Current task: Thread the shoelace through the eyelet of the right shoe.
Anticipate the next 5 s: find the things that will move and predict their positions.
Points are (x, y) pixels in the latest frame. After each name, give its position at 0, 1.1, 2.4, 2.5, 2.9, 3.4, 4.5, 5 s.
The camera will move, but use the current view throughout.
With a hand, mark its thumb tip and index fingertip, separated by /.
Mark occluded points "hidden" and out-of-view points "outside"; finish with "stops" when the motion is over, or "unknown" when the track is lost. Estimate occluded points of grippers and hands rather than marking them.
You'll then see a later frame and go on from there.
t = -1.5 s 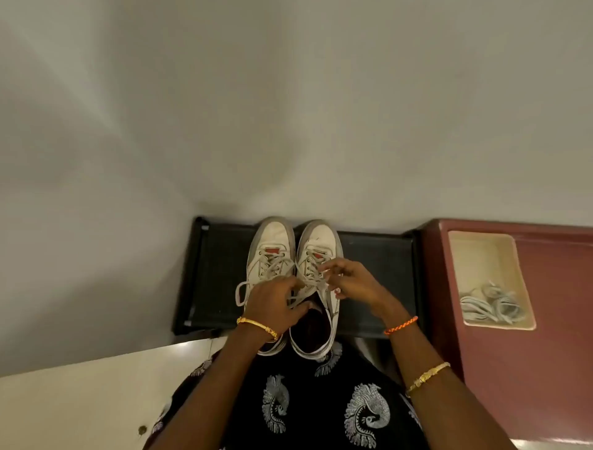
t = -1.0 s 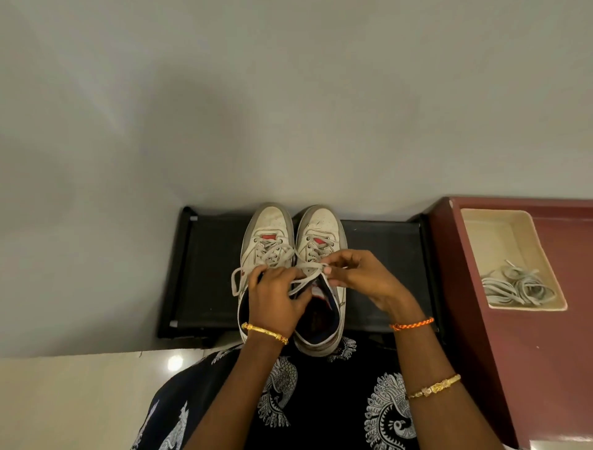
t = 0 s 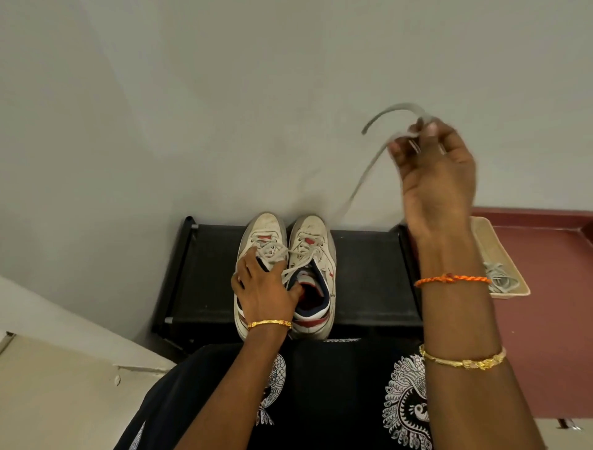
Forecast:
white shoelace: (366, 176) (294, 232) (313, 249) (319, 254) (297, 236) (263, 230) (323, 246) (330, 249)
left hand: (300, 277)/(282, 257) (257, 173)/(263, 174) (292, 251)/(290, 256) (293, 250)/(292, 256) (272, 212)/(273, 216) (188, 137)/(201, 132) (315, 267)/(324, 258) (321, 248)/(318, 250)
right hand: (422, 132)/(419, 130) (317, 254)/(320, 256) (322, 261)/(324, 252) (307, 269)/(311, 262) (313, 266)/(319, 251) (316, 253)/(321, 252) (337, 258)/(345, 249) (343, 261)/(354, 261)

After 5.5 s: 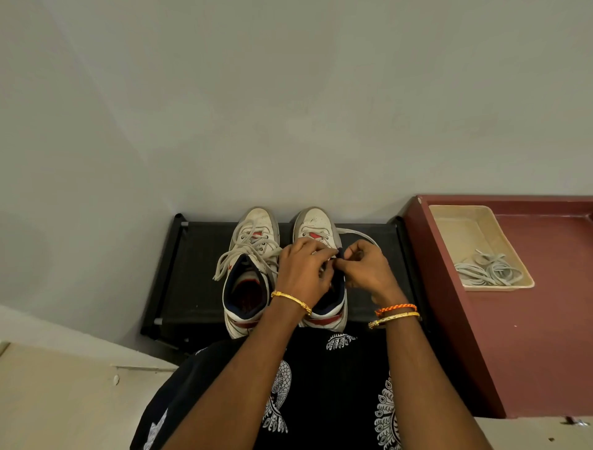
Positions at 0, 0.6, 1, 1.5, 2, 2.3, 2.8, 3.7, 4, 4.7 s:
white shoelace: (322, 243) (311, 245) (317, 245) (298, 249) (318, 246) (316, 246) (296, 251) (295, 252) (317, 248) (311, 247)
left hand: (328, 264)/(333, 255) (281, 236)/(282, 231) (325, 270)/(325, 263) (263, 237)/(254, 225) (319, 272)/(319, 265) (322, 276)/(323, 263) (254, 235)/(248, 233) (257, 234)/(252, 232) (320, 279)/(307, 257) (306, 260)/(298, 262)
right hand: (334, 261)/(344, 259) (330, 265)/(342, 260) (330, 265)/(341, 261) (331, 265)/(343, 261) (332, 265)/(342, 262) (331, 265)/(340, 261) (330, 267)/(341, 264) (332, 266)/(341, 263) (329, 263)/(326, 243) (321, 252)/(324, 253)

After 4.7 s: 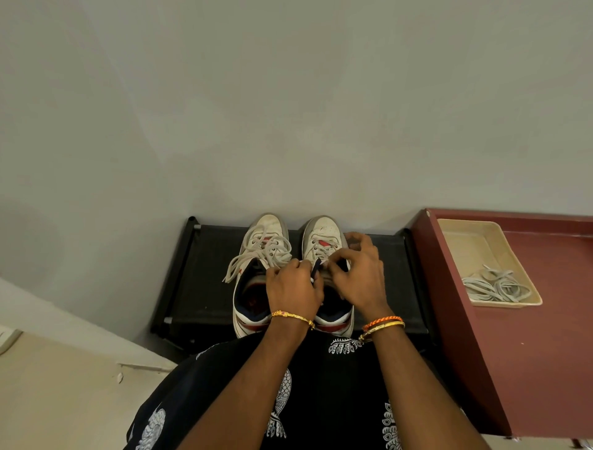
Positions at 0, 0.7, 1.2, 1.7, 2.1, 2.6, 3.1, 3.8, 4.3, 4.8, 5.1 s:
white shoelace: (321, 254) (319, 254) (335, 257) (320, 253) (338, 258) (318, 253) (341, 264) (328, 254) stops
left hand: (316, 266)/(307, 268) (315, 263)/(308, 264) (315, 264)/(308, 262) (316, 264)/(309, 263) (314, 264)/(308, 260) (314, 266)/(309, 264) (315, 262)/(308, 262) (323, 264)/(321, 245) (328, 261)/(325, 256) (311, 248)/(309, 255) (324, 254)/(319, 236)
right hand: (330, 259)/(332, 260) (324, 267)/(322, 265) (387, 254)/(385, 251) (322, 264)/(323, 264) (414, 254)/(410, 257) (323, 261)/(316, 253) (402, 258)/(400, 256) (339, 263)/(345, 255) (349, 263)/(349, 271) (356, 266)/(356, 269) (355, 266)/(355, 268)

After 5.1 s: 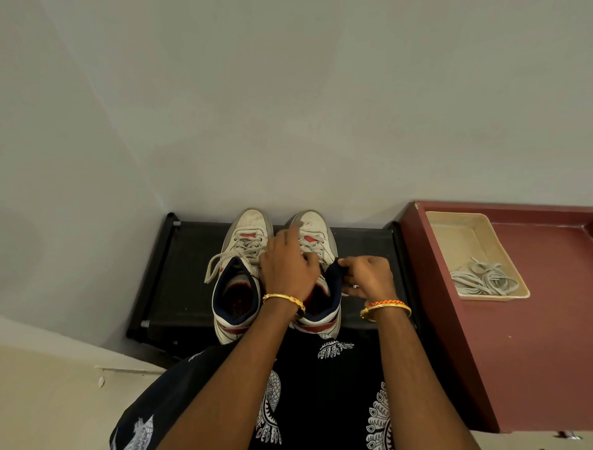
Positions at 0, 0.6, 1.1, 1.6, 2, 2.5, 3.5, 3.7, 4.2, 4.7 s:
white shoelace: (313, 249) (316, 250) (308, 250) (314, 248) (312, 249) (307, 248) (302, 248) (307, 248) (299, 251) (302, 249)
left hand: (309, 252)/(303, 233) (313, 250)/(310, 247) (283, 232)/(282, 234) (326, 265)/(317, 250) (304, 247)/(302, 251) (308, 253)/(302, 228) (293, 243)/(283, 225) (323, 266)/(317, 256) (270, 231)/(269, 234) (303, 275)/(283, 253)
right hand: (341, 263)/(341, 266) (340, 264)/(341, 267) (343, 264)/(343, 268) (341, 264)/(341, 268) (343, 263)/(343, 267) (341, 262)/(341, 265) (340, 262)/(340, 266) (340, 262)/(341, 267) (343, 262)/(342, 269) (318, 269)/(311, 251)

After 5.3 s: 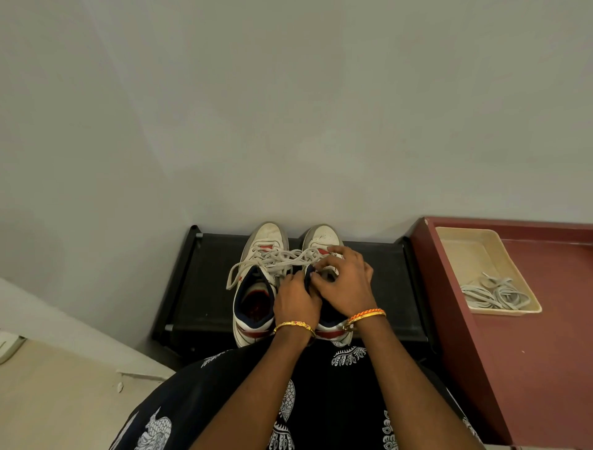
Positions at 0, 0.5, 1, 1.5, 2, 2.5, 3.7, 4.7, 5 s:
white shoelace: (306, 257) (306, 258) (307, 260) (315, 261) (302, 260) (317, 263) (312, 260) (309, 259) (323, 262)
left hand: (310, 278)/(308, 275) (306, 274)/(301, 271) (300, 271)/(294, 271) (310, 277)/(302, 271) (307, 280)/(308, 277) (306, 282)/(309, 267) (318, 281)/(305, 291) (313, 277)/(307, 270) (309, 276)/(304, 270)
right hand: (317, 271)/(317, 264) (322, 271)/(320, 254) (318, 270)/(320, 262) (351, 265)/(349, 266) (316, 273)/(315, 268) (387, 265)/(384, 259) (353, 237)/(349, 242) (323, 265)/(325, 262) (363, 253)/(359, 259)

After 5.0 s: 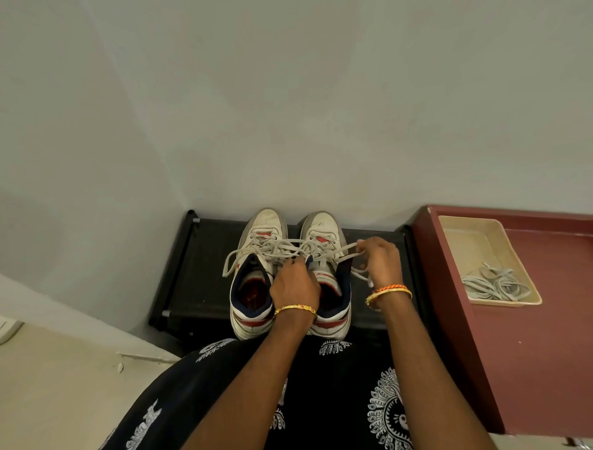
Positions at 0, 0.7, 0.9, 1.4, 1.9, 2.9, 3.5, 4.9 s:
left hand: (307, 265)/(302, 258) (310, 266)/(294, 251) (315, 263)/(308, 243) (325, 255)/(326, 251) (328, 254)/(327, 248) (332, 255)/(327, 251) (330, 249)/(330, 253) (332, 254)/(331, 247)
right hand: (363, 242)/(359, 249) (401, 199)/(415, 207) (316, 257)/(336, 249) (343, 258)/(339, 260) (343, 261)/(340, 265) (344, 257)/(343, 264) stops

